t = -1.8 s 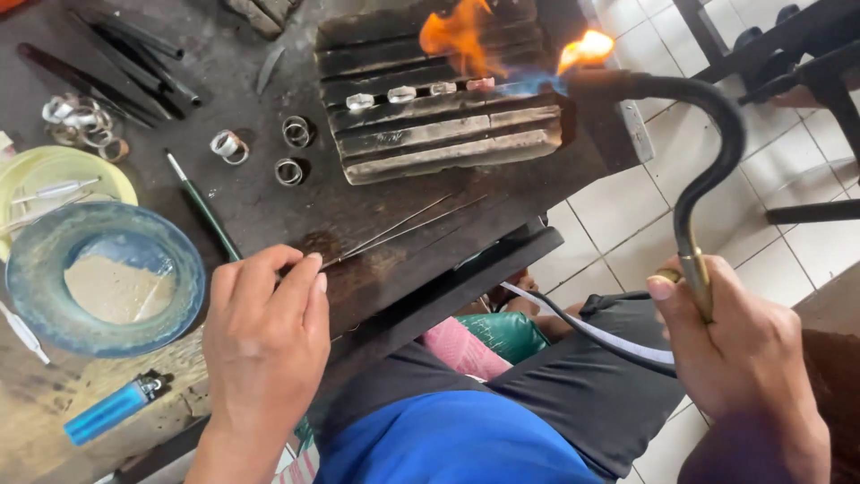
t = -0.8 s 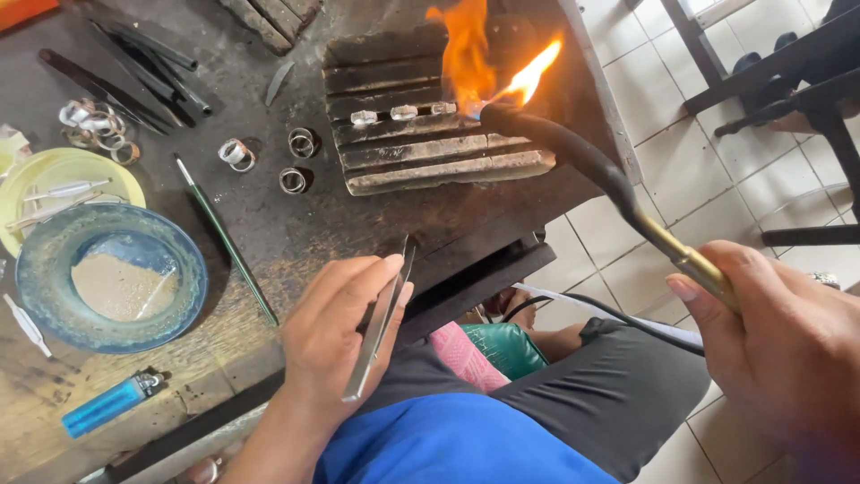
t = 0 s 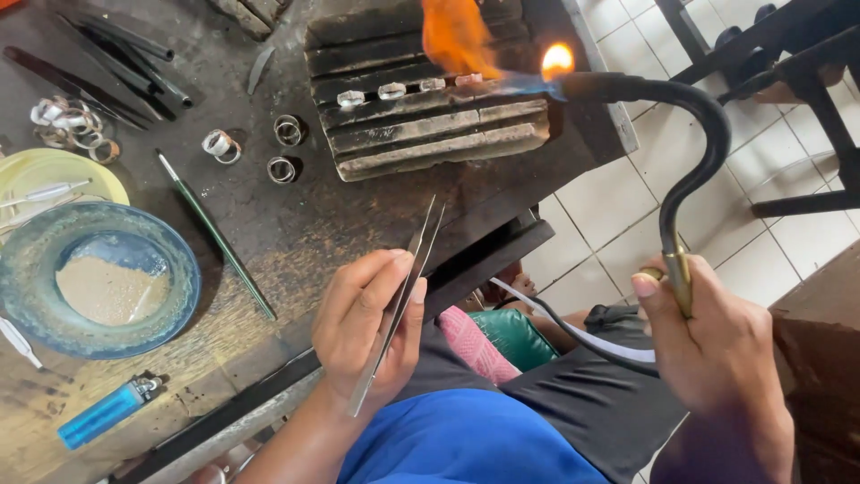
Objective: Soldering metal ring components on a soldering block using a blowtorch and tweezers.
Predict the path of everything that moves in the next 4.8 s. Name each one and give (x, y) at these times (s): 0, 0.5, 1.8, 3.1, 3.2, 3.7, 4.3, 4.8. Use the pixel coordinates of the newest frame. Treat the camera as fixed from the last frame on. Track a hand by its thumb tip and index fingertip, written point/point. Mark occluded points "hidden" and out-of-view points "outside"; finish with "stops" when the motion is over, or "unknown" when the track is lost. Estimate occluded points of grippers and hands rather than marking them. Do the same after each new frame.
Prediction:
gas blowtorch with curved black neck: (712, 159) (708, 150) (706, 154) (718, 147) (715, 146) (662, 147) (724, 160) (713, 152)
right hand: (650, 282)/(650, 281) (652, 276)/(656, 273) (653, 288)/(656, 284) (669, 285)/(675, 277) (668, 282)/(679, 273) (650, 276)/(669, 264) (662, 291)/(669, 286) (666, 282)/(673, 276)

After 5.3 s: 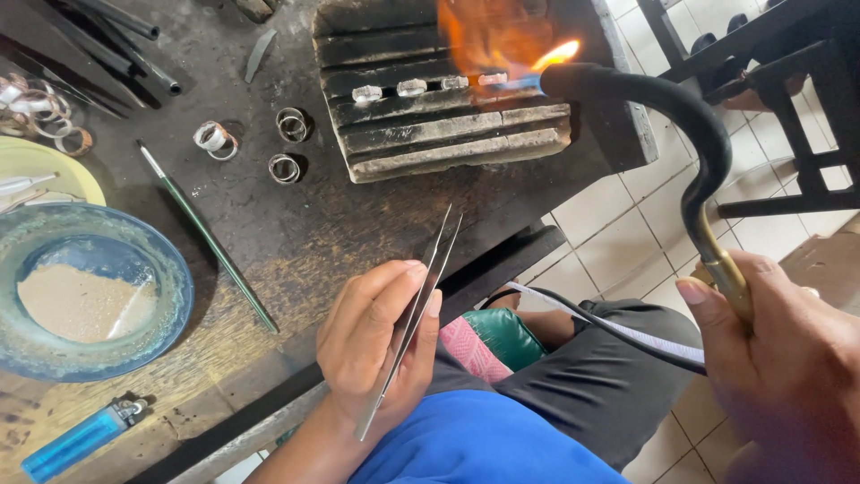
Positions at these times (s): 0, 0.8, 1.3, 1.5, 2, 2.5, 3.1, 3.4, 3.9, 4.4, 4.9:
gas blowtorch with curved black neck: (714, 169) (714, 175) (700, 176) (690, 175) (663, 179) (626, 189) (794, 198) (741, 163) (699, 148) (673, 135) (723, 121)
long steel tweezers: (410, 323) (397, 327) (390, 328) (388, 328) (387, 327) (389, 328) (402, 323) (416, 309) (423, 301) (430, 289) (427, 296)
left hand: (432, 296)/(421, 272) (422, 301)/(409, 277) (415, 301)/(403, 284) (416, 303)/(403, 283) (415, 300)/(399, 284) (417, 301)/(401, 284) (428, 299)/(415, 280) (433, 283)/(425, 270) (438, 281)/(424, 269) stops
right hand: (698, 289)/(705, 283) (702, 296)/(717, 282) (698, 293)/(712, 280) (698, 290)/(709, 284) (687, 289)/(712, 268) (673, 289)/(679, 279) (711, 295)/(704, 283) (666, 286)/(663, 282) (645, 257)/(642, 262) (635, 243)/(630, 250) (653, 238)/(646, 236)

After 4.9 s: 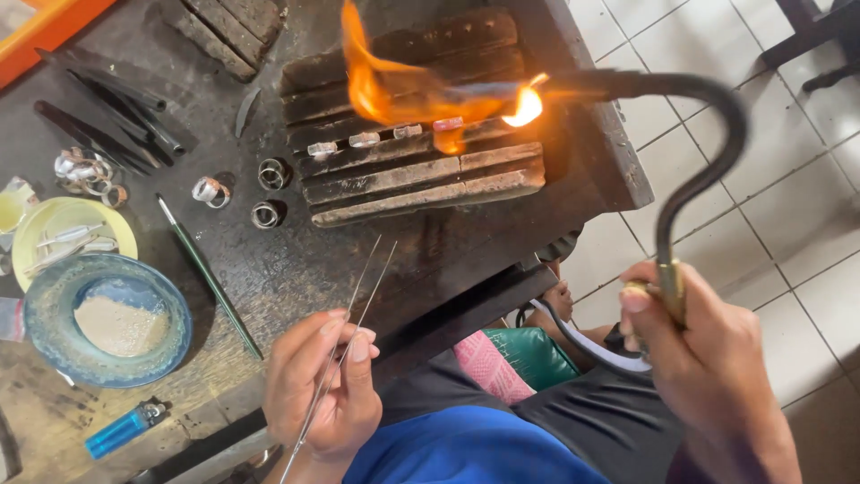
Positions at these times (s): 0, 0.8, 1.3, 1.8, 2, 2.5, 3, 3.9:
gas blowtorch with curved black neck: (724, 159) (650, 220) (590, 229) (773, 290) (762, 228) (687, 219) (639, 236) (685, 219)
long steel tweezers: (335, 358) (304, 374) (293, 375) (298, 378) stops
left hand: (354, 338)/(336, 328) (328, 353)/(308, 334) (317, 356)/(297, 337) (324, 360)/(304, 341) (328, 357)/(307, 339) (337, 348)/(314, 336) (332, 350)/(312, 335) (329, 350)/(309, 335)
right hand: (633, 294)/(627, 290) (612, 349)/(627, 328) (592, 350)/(622, 318) (644, 356)/(639, 329) (611, 357)/(608, 335) (608, 347)/(612, 338) (600, 348)/(613, 344) (603, 351)/(611, 353)

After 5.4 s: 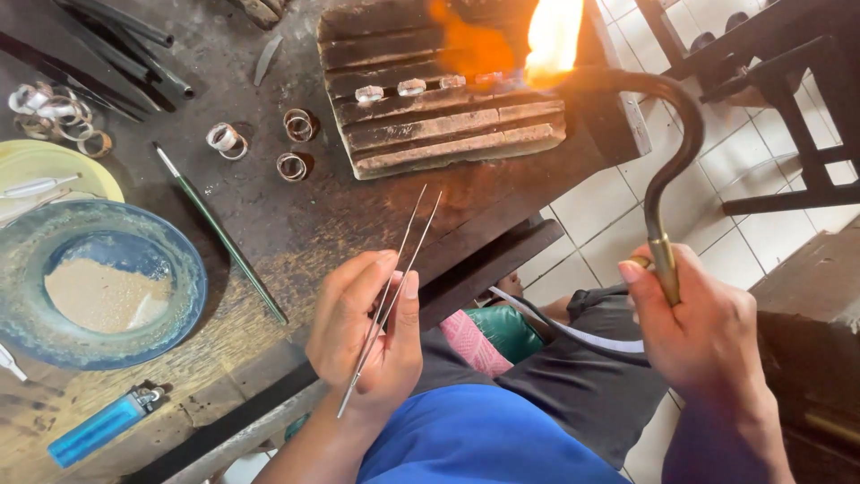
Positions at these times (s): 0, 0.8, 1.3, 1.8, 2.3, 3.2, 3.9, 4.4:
gas blowtorch with curved black neck: (685, 153) (659, 159) (659, 135) (662, 150) (666, 131) (693, 131) (650, 154) (690, 140)
long steel tweezers: (386, 302) (389, 300) (398, 293) (388, 330) (364, 316) (377, 282) (374, 287) (371, 286)
left hand: (407, 279)/(391, 262) (410, 280)/(391, 260) (422, 277)/(407, 255) (410, 308)/(393, 290) (384, 298)/(372, 282) (398, 262)/(384, 240) (393, 268)/(380, 249) (389, 268)/(376, 250)
right hand: (636, 268)/(635, 277) (620, 285)/(623, 288) (622, 260)/(621, 258) (624, 280)/(638, 299) (631, 267)/(630, 272) (644, 249)/(641, 245) (645, 260)/(657, 251) (651, 259)/(655, 249)

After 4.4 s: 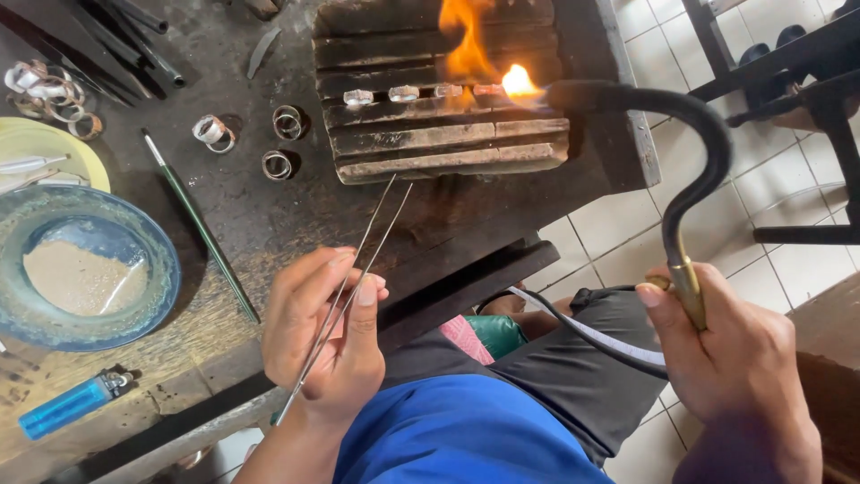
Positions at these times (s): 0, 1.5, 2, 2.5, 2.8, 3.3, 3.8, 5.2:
gas blowtorch with curved black neck: (712, 172) (717, 165) (696, 155) (702, 172) (684, 175) (690, 175) (806, 207) (704, 155)
long steel tweezers: (340, 301) (337, 302) (335, 303) (334, 305) (335, 304) (335, 305) (351, 298) (462, 200)
left hand: (362, 283)/(348, 264) (360, 284)/(346, 264) (359, 283)/(345, 263) (360, 284)/(346, 264) (359, 283)/(345, 263) (360, 284)/(345, 261) (377, 281)/(358, 260) (478, 182)/(474, 161)
right hand: (654, 296)/(660, 285) (663, 288)/(666, 283) (653, 281)/(660, 275) (657, 296)/(663, 285) (653, 298)/(661, 288) (649, 300)/(656, 288) (687, 274)/(684, 265) (624, 261)/(626, 260)

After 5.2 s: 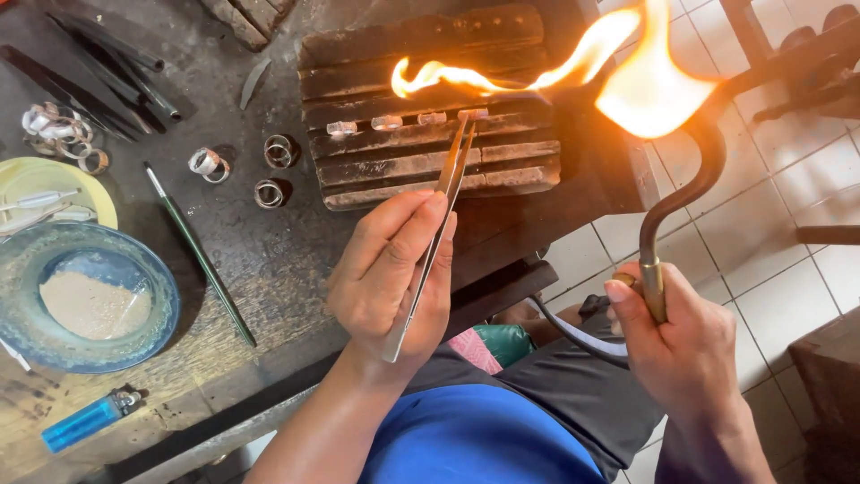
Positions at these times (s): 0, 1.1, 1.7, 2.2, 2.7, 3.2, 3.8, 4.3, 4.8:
gas blowtorch with curved black neck: (705, 176) (733, 197) (708, 197) (707, 200) (711, 198) (703, 198) stops
long steel tweezers: (431, 239) (442, 290) (427, 300) (427, 296) (417, 300) (419, 291) (407, 297) (401, 297) (401, 293)
silver ring: (473, 114) (476, 165) (468, 174) stops
left hand: (450, 219)/(440, 202) (449, 264)/(455, 264) (440, 278)/(439, 278) (438, 275)/(433, 268) (430, 279)/(420, 272) (432, 272)/(422, 264) (424, 279)/(412, 268) (423, 280)/(405, 268) (420, 276)/(405, 261)
right hand: (620, 287)/(623, 284) (633, 306)/(634, 305) (624, 310)/(626, 308) (622, 310)/(626, 310) (624, 309)/(626, 310) (619, 308)/(622, 310) stops

